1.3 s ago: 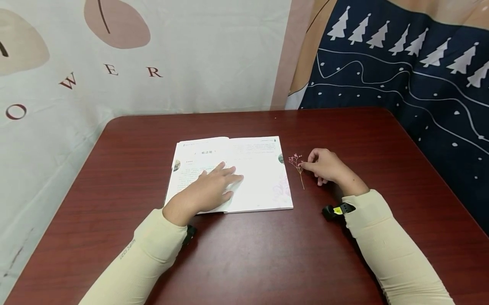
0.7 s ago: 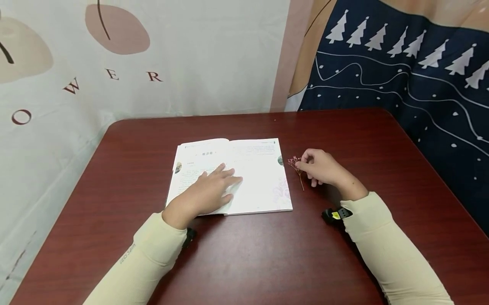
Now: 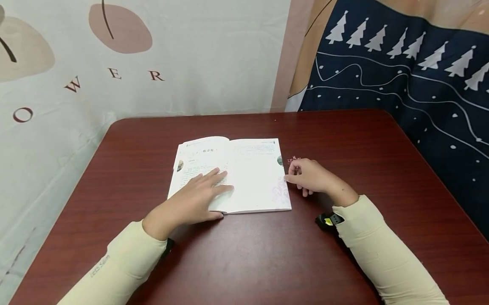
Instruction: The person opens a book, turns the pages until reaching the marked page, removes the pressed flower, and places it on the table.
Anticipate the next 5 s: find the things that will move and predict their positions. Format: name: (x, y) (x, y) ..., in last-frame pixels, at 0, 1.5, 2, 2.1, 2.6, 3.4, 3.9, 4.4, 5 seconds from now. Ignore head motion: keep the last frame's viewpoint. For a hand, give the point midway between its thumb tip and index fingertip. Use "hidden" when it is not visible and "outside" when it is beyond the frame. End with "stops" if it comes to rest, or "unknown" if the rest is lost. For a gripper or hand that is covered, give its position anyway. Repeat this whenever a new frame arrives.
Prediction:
left hand: (221, 202) (180, 193) (183, 188) (188, 193) (209, 200) (178, 193) (166, 184) (171, 174) (197, 166)

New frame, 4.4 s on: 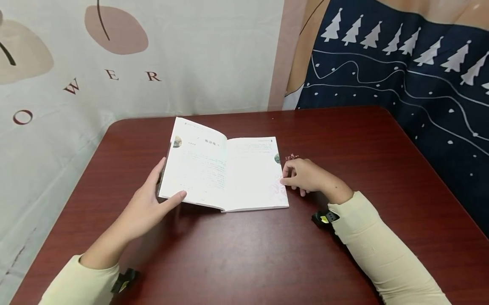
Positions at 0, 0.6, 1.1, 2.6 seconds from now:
illustrated paperback book: (225, 171) (230, 169) (244, 171) (253, 170)
left hand: (168, 173) (193, 165) (220, 165) (268, 194)
right hand: (277, 181) (276, 182) (276, 182) (284, 172)

